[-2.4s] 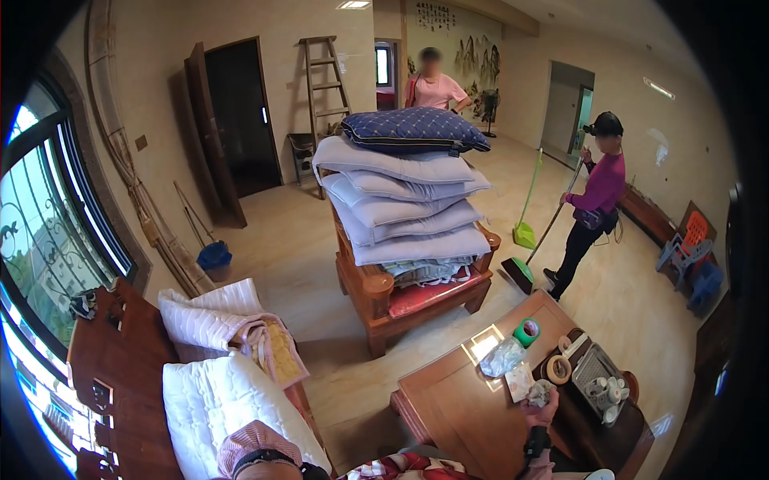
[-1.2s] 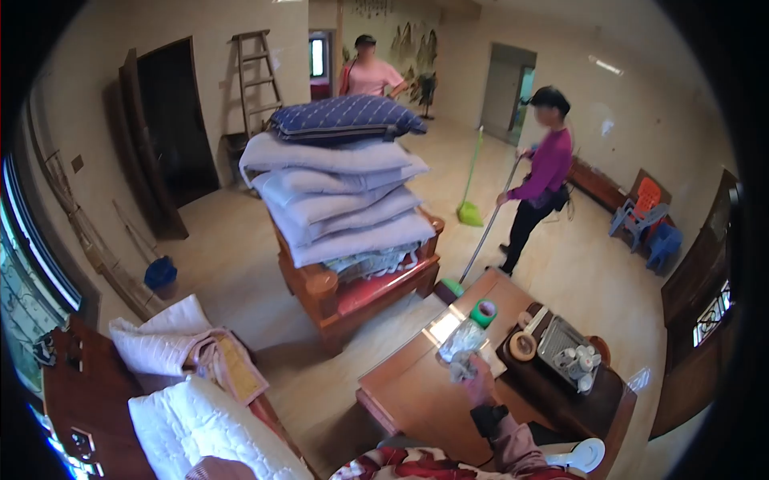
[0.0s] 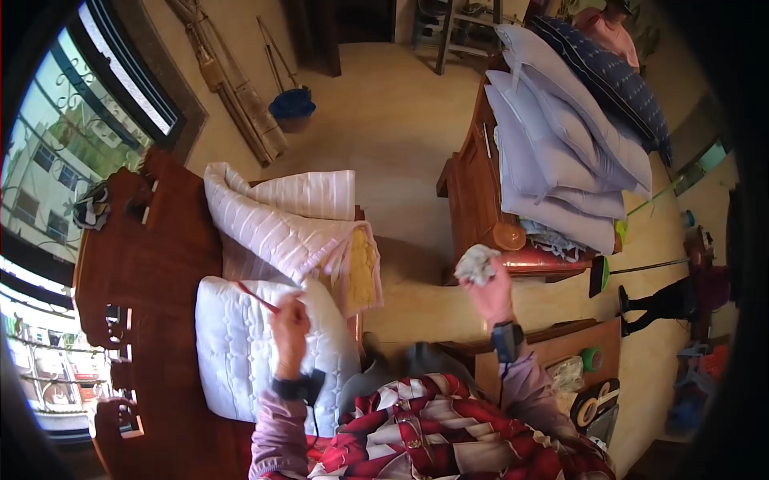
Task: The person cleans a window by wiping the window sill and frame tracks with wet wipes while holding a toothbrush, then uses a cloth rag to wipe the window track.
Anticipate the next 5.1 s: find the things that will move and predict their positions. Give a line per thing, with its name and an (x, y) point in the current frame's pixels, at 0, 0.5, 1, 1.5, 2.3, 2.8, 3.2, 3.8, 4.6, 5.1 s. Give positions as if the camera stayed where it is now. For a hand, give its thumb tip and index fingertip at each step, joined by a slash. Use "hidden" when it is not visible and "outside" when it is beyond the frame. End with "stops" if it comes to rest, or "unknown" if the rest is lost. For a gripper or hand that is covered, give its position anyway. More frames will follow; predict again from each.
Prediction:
white wet wipe: (477, 264) (467, 168) (414, 95) (358, 75) (254, 72) (178, 102) (154, 111) (155, 112) (134, 124) (121, 136)
red toothbrush: (263, 301) (328, 223) (360, 127) (326, 75) (247, 107) (198, 140) (141, 144) (102, 160) (86, 192) (86, 192)
dark-framed sliding window sash: (70, 156) (70, 156) (70, 156) (70, 156) (70, 156) (70, 156) (88, 142) (77, 147) (60, 160) (54, 173)
left hand: (288, 302)/(300, 302) (348, 228)/(358, 237) (378, 129)/(389, 134) (331, 73)/(341, 80) (251, 99)/(259, 100) (196, 134)/(203, 134) (135, 150)/(138, 153) (98, 164)/(101, 169) (92, 189)/(81, 198) (92, 188)/(84, 197)
right hand: (498, 256)/(485, 252) (485, 162)/(472, 159) (428, 87)/(418, 88) (362, 65)/(358, 67) (248, 66)/(248, 71) (171, 101)/(171, 103) (153, 112)/(144, 111) (150, 112)/(141, 109) (133, 129)/(124, 125) (120, 142)/(112, 135)

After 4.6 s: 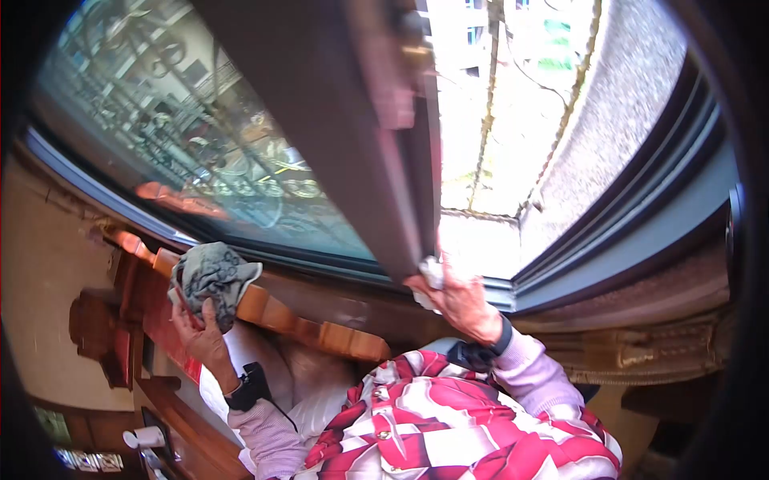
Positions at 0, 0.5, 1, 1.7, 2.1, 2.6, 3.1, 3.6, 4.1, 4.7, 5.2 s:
white wet wipe: (429, 281) (377, 264) (323, 251) (405, 242) (360, 260) (446, 271) (350, 267) (428, 274) (445, 248) (382, 266) (471, 242)
red toothbrush: (186, 306) (189, 299) (138, 318) (373, 345) (382, 342) (384, 338) (377, 338) (378, 337) (386, 338) stops
dark-framed sliding window sash: (222, 132) (194, 152) (136, 153) (173, 204) stops
left hand: (205, 301)/(180, 295) (207, 299)/(187, 294) (153, 296)/(152, 285) (342, 338)/(341, 317) (359, 322)/(356, 312) (359, 320)/(358, 312) (359, 325)/(354, 326) (358, 326)/(353, 322) (361, 320)/(360, 313) stops
right hand: (415, 284)/(430, 243) (362, 269)/(391, 218) (313, 257)/(335, 213) (398, 248)/(391, 224) (372, 268)/(363, 251) (450, 278)/(448, 265) (351, 276)/(350, 267) (442, 289)/(431, 281) (436, 266)/(432, 249) (385, 279)/(381, 263) (471, 246)/(469, 233)

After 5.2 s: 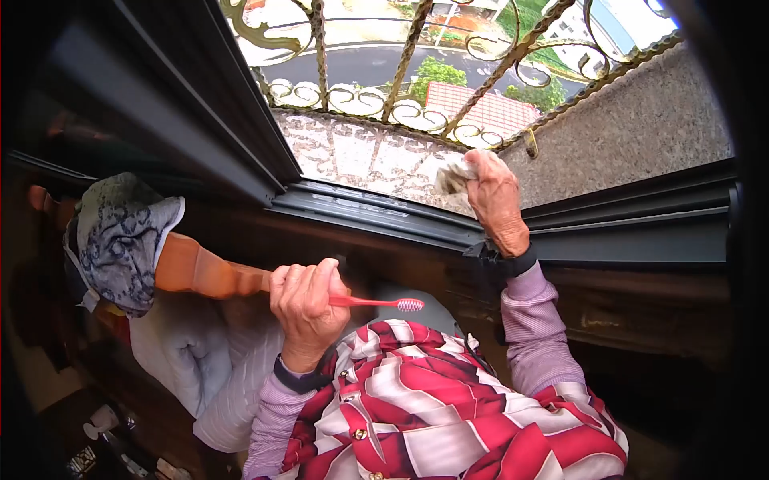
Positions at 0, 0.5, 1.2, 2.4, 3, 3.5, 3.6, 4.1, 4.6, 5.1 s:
white wet wipe: (455, 176) (442, 206) (519, 242) (497, 207) (491, 215) (493, 211) (490, 209) (471, 198) (465, 202) (439, 195)
red toothbrush: (370, 302) (368, 298) (489, 330) (530, 325) (519, 324) (518, 324) (518, 323) (526, 326) (529, 328) (528, 336)
left hand: (331, 273)/(332, 262) (331, 277)/(329, 268) (438, 328)/(447, 300) (489, 211)/(484, 205) (481, 211)/(481, 207) (465, 230)/(483, 224) (464, 228)/(481, 224) (423, 208)/(445, 214) (411, 205)/(423, 212) (405, 204)/(410, 205)
right hand: (463, 182)/(462, 167) (445, 215)/(450, 207) (465, 336)/(461, 302) (525, 316)/(525, 308) (515, 316)/(516, 307) (514, 315)/(514, 308) (514, 313)/(514, 306) (522, 316)/(524, 309) (525, 319)/(529, 314) (522, 330)/(527, 327)

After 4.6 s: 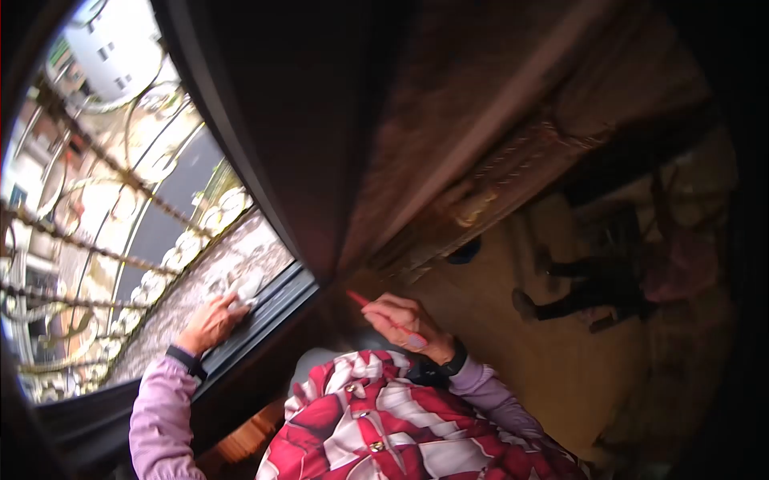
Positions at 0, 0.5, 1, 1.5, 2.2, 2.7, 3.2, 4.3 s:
white wet wipe: (246, 289) (235, 299) (187, 262) (278, 271) (277, 282) (215, 290) (259, 304) (216, 272)
left hand: (235, 319)/(248, 313) (237, 317)/(241, 312) (191, 258)/(183, 249) (292, 278)/(283, 270) (279, 299)/(281, 291) (225, 273)/(215, 264) (261, 314)/(275, 293) (230, 271)/(228, 262)

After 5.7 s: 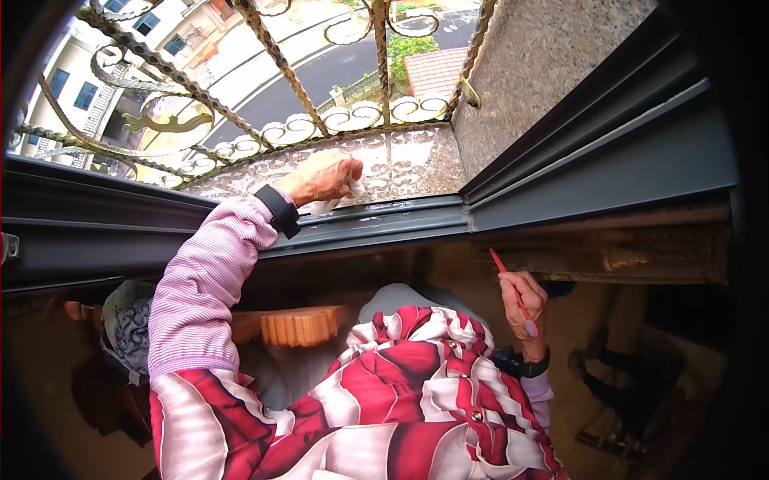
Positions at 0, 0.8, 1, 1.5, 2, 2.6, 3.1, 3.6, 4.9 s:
white wet wipe: (336, 192) (400, 182) (401, 210) (428, 201) (434, 152) (446, 197) (454, 206) (453, 199) (435, 157)
red toothbrush: (513, 292) (511, 292) (513, 293) (521, 296) (519, 297) (536, 316) (561, 319) (597, 323) (575, 317)
left hand: (345, 187)/(352, 177) (408, 174)/(410, 168) (382, 216)/(402, 210) (411, 218)/(419, 213) (437, 160)/(430, 151) (445, 198)/(439, 185) (449, 196)/(442, 185) (447, 187)/(437, 180) (428, 167)/(435, 151)
right hand: (507, 283)/(506, 274) (503, 284)/(503, 276) (506, 285)/(506, 276) (513, 285)/(514, 278) (511, 288)/(512, 280) (527, 303)/(533, 290) (657, 440)/(658, 425) (619, 342)/(602, 319) (570, 321)/(568, 305)

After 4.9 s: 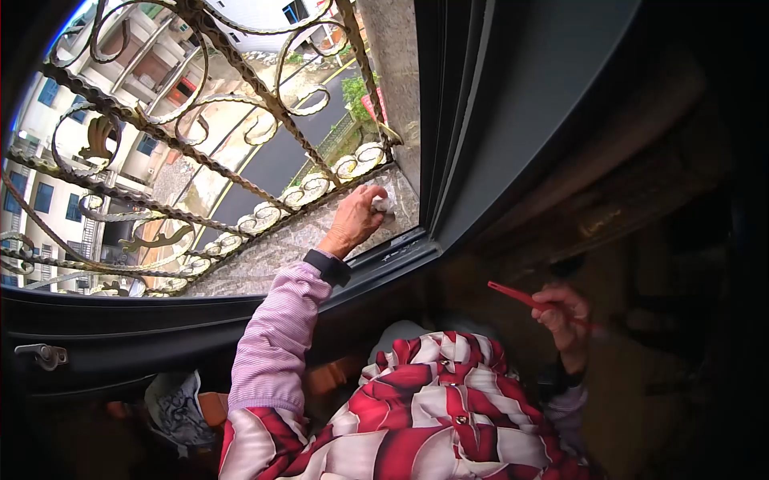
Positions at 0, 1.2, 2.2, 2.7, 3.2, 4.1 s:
white wet wipe: (382, 204) (405, 243) (420, 242) (372, 213) (392, 249) (425, 238)
red toothbrush: (547, 308) (531, 304) (535, 307) (533, 307) (529, 303) (519, 302)
left hand: (379, 215)/(381, 198) (397, 263)/(407, 254) (401, 257)/(410, 245) (365, 221)/(362, 223) (377, 264)/(401, 242) (407, 248)/(406, 235)
right hand: (541, 314)/(537, 298) (523, 306)/(521, 292) (523, 306)/(524, 295) (524, 307)/(526, 295) (518, 302)/(518, 290) (506, 298)/(508, 285)

